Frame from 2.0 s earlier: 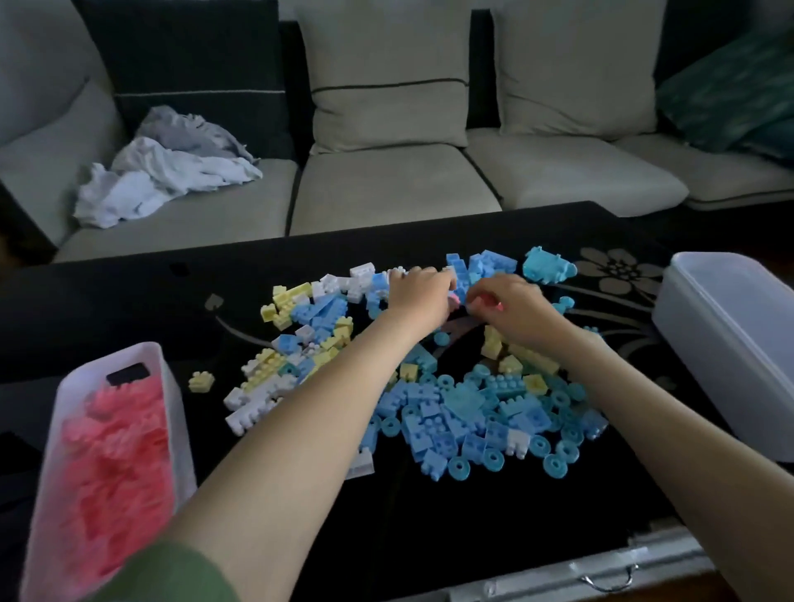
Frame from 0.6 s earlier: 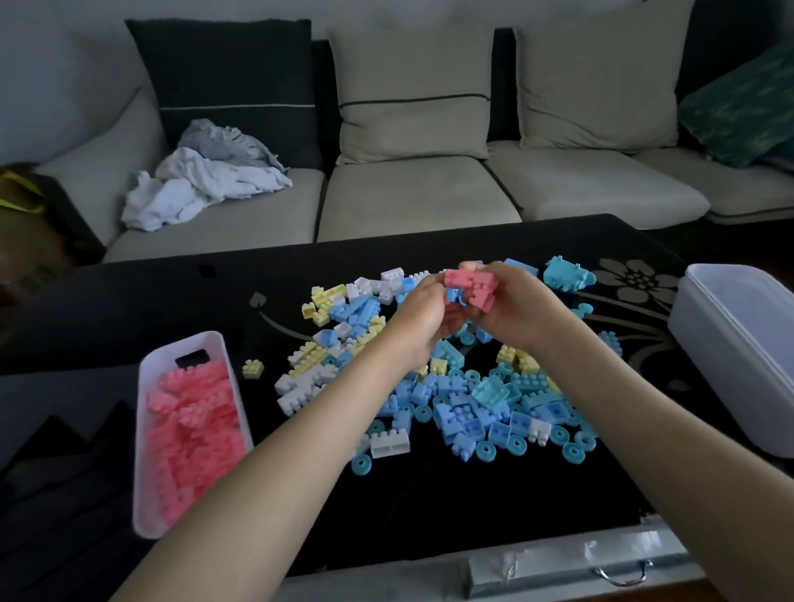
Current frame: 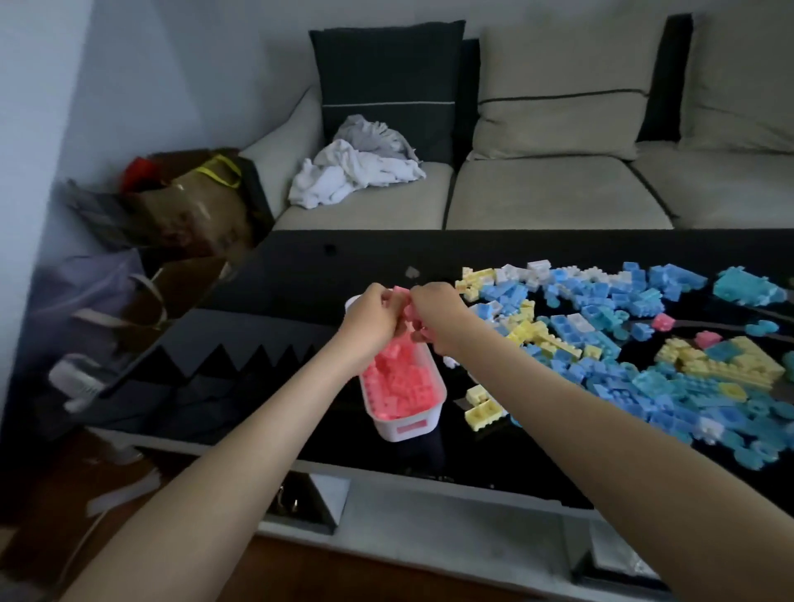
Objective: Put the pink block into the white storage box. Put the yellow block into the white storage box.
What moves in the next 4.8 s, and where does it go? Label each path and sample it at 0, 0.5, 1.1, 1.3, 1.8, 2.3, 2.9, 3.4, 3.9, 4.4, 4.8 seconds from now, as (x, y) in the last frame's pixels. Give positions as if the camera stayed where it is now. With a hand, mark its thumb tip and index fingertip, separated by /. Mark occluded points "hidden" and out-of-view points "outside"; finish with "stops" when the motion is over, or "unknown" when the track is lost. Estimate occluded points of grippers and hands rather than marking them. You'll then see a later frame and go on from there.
white storage box of pink blocks: (399, 379) (399, 379) (399, 379) (399, 379) (399, 379) (399, 379) (371, 365) (287, 363) (278, 362) stops
handful of pink blocks: (403, 310) (386, 340) hidden hidden hidden hidden hidden hidden hidden hidden hidden
small pink block: (663, 323) (663, 323) (663, 323) (663, 323) (661, 316) (598, 274) hidden hidden hidden hidden hidden
left hand: (401, 288)/(400, 305) (369, 323)/(389, 318) (569, 327)/(578, 306) (625, 338)/(624, 314) (624, 341)/(608, 329) (540, 329)/(552, 291) (344, 371)/(332, 371) (242, 370)/(237, 350) (497, 343)/(507, 334) outside outside
right hand: (400, 294)/(404, 299) (386, 319)/(386, 296) (576, 331)/(578, 302) (692, 332)/(677, 313) (661, 316)/(657, 317) (604, 274)/(591, 268) (368, 373)/(350, 372) (313, 392)/(302, 356) (541, 341)/(548, 358) outside outside

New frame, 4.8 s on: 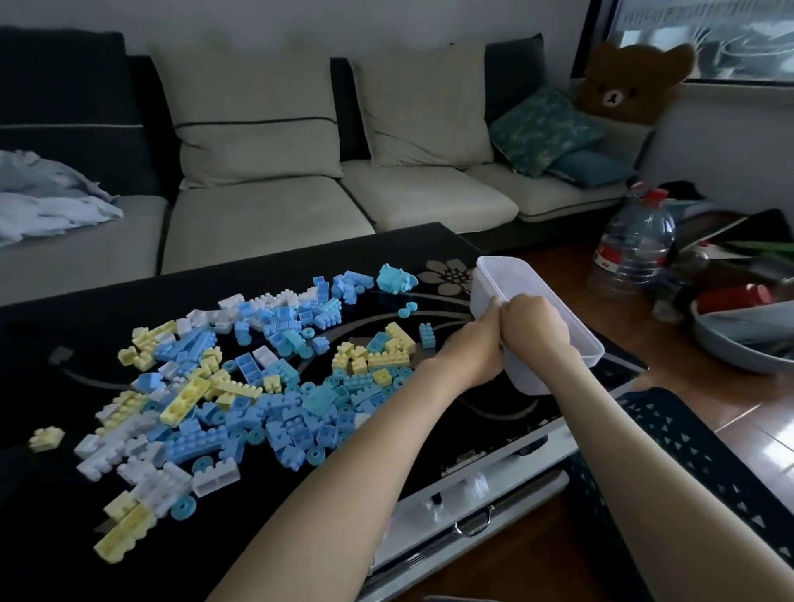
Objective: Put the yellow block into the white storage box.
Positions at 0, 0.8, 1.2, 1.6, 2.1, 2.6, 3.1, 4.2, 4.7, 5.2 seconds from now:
white storage box: (536, 323) (445, 252) (170, 335) outside outside outside outside outside outside outside
few yellow blocks: (124, 528) (124, 528) (124, 528) (124, 528) (124, 528) (124, 525) (116, 497) hidden outside outside
left hand: (501, 337)/(499, 302) (428, 303)/(442, 279) (152, 326)/(148, 298) outside outside (28, 454)/(34, 414) (19, 439)/(43, 410) outside outside outside
right hand: (519, 308)/(519, 317) (455, 261)/(458, 238) (159, 321)/(166, 362) outside outside (120, 544)/(68, 492) (101, 499)/(99, 485) (53, 518)/(74, 497) outside (206, 386)/(191, 376)

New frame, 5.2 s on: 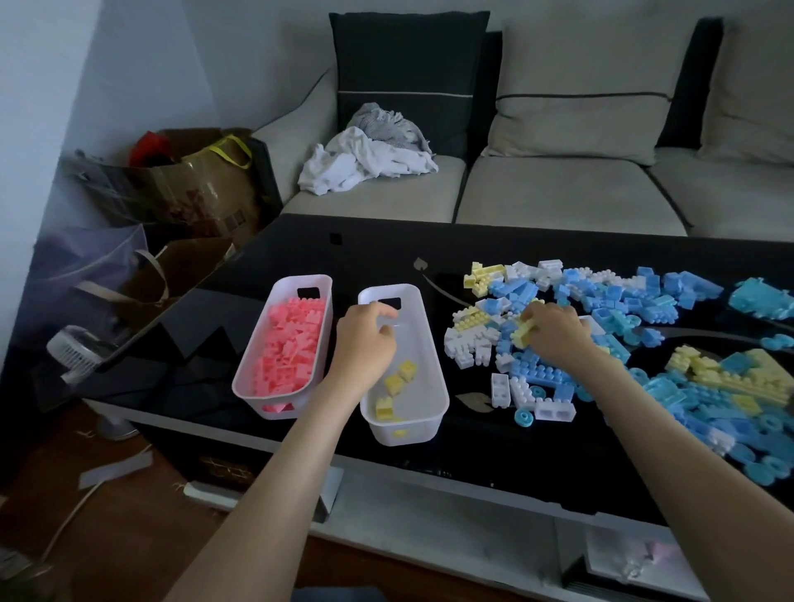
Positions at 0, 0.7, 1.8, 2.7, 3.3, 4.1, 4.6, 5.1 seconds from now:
long yellow block: (524, 331) (404, 377) hidden hidden hidden hidden hidden hidden
studded yellow blocks: (470, 319) (470, 319) (491, 324) (409, 366) hidden hidden hidden hidden
cluster of yellow blocks: (483, 278) (483, 278) (483, 278) (483, 278) (483, 278) (509, 290) (528, 295) (514, 290)
left hand: (378, 319)/(394, 304) (370, 312)/(393, 300) (473, 323)/(467, 329) (398, 322)/(396, 329) (479, 273)/(473, 246) (491, 318)/(484, 301) (472, 304)/(485, 306) (470, 293)/(473, 290)
right hand: (540, 330)/(523, 317) (458, 300)/(451, 290) (499, 311)/(496, 296) (429, 345)/(419, 312) (502, 269)/(472, 248) (515, 287)/(502, 279) (534, 296)/(533, 292) (521, 287)/(529, 286)

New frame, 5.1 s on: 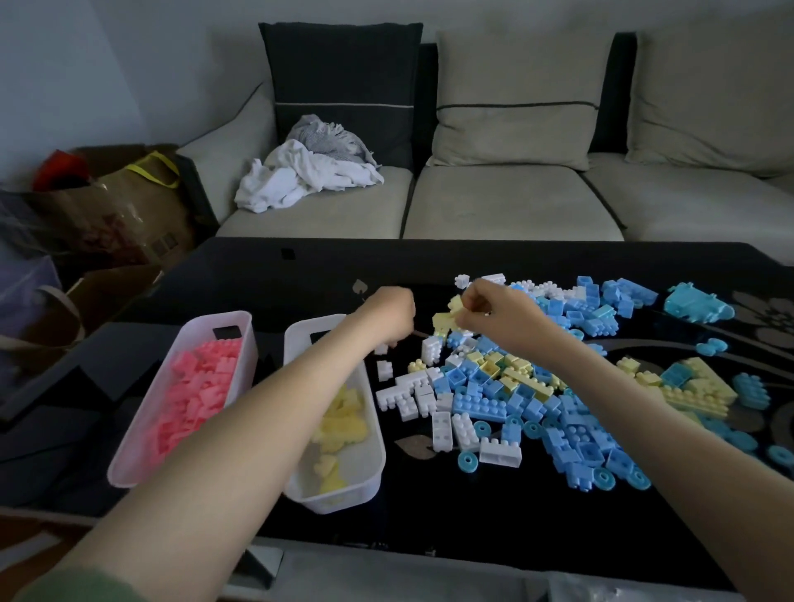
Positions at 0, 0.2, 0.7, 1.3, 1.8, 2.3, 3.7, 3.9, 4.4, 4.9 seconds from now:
cluster of yellow blocks: (448, 317) (382, 329) (332, 414) hidden hidden hidden hidden hidden hidden hidden
small yellow blocks: hidden hidden hidden (438, 347) (393, 363) (393, 359) hidden hidden hidden hidden
handful of yellow blocks: hidden hidden hidden hidden (518, 364) (518, 364) (518, 364) (520, 366) (497, 371) (508, 374)
left hand: (405, 321)/(409, 317) (370, 314)/(367, 306) (289, 317)/(323, 311) (344, 355)/(358, 341) (306, 366)/(318, 327) (290, 389)/(302, 353) (467, 381)/(487, 351) (460, 374)/(482, 352) (455, 367)/(476, 366) (452, 364)/(475, 366)
right hand: (455, 314)/(462, 313) (389, 332)/(403, 325) (373, 357)/(361, 345) (441, 341)/(432, 337) (385, 362)/(379, 358) (399, 363)/(388, 355) (539, 379)/(540, 374) (532, 370)/(559, 367) (504, 383)/(475, 365) (520, 384)/(495, 378)

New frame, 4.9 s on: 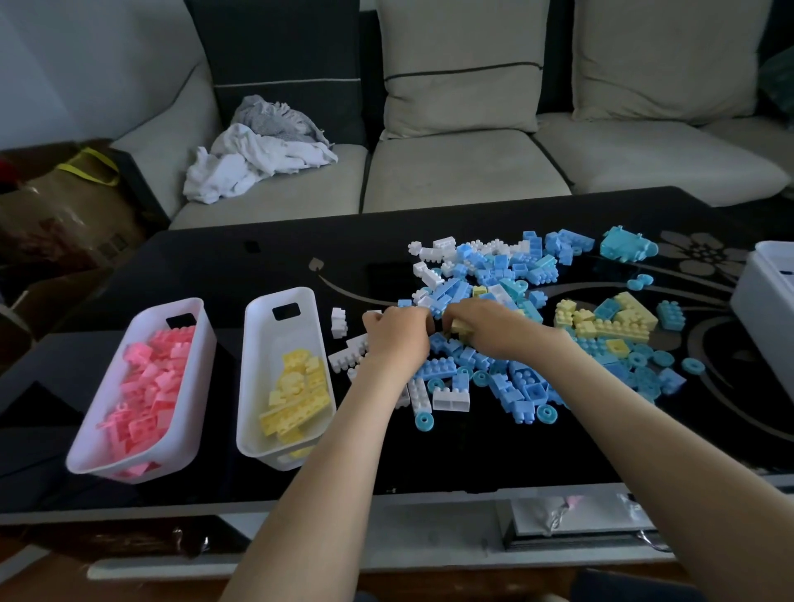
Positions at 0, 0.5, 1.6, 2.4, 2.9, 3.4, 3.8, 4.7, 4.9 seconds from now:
handful of yellow blocks: (460, 326) (473, 293) hidden hidden hidden hidden hidden hidden hidden
small yellow block: hidden hidden hidden (472, 319) (487, 316) (498, 313) hidden hidden hidden
left hand: (406, 324)/(430, 324) (412, 285)/(428, 283) (300, 298)/(323, 291) (280, 287)/(293, 239) (475, 301)/(491, 282) (480, 310)/(485, 304) (498, 313)/(485, 314) (298, 308)/(307, 311) (367, 297)/(369, 299)
right hand: (471, 334)/(447, 332) (474, 298)/(461, 289) (442, 307)/(436, 280) (300, 344)/(299, 325) (524, 320)/(518, 316) (517, 321)/(522, 308) (523, 311)/(518, 313) (390, 293)/(383, 275) (475, 292)/(467, 273)

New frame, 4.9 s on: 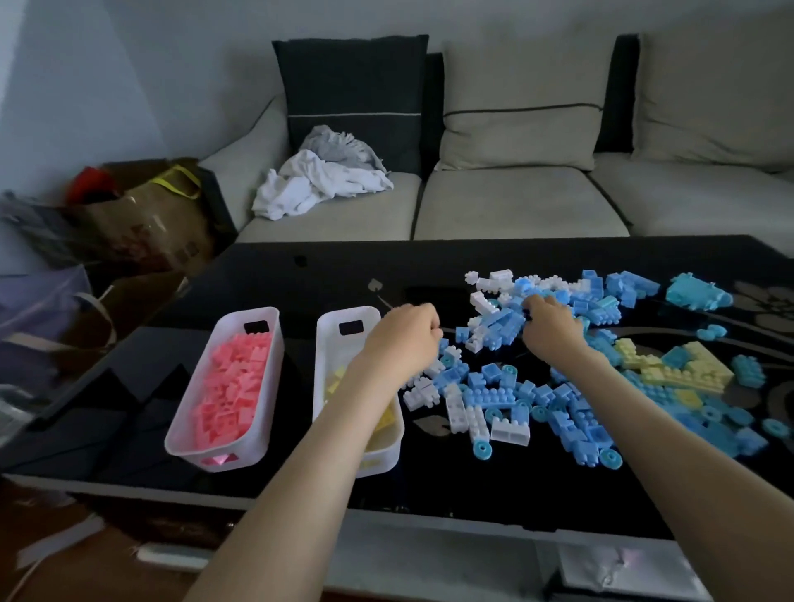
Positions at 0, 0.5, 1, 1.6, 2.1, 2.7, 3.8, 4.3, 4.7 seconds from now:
long yellow studded block: (676, 377) (676, 377) (676, 377) (676, 377) (676, 377) (676, 361) (726, 386) (725, 366) (708, 330)
left hand: (435, 322)/(434, 324) (416, 320)/(421, 318) (320, 354)/(339, 334) (523, 332)/(526, 319) (600, 357)/(645, 342) (575, 350)/(586, 342) (651, 375)/(625, 373) (643, 373)/(605, 370) (617, 336)/(590, 344)
right hand: (535, 326)/(526, 307) (509, 307)/(522, 303) (364, 418)/(350, 397) (581, 346)/(565, 324) (656, 376)/(647, 361) (652, 367)/(656, 356) (682, 411)/(676, 379) (680, 381)/(686, 366) (670, 340)/(673, 326)

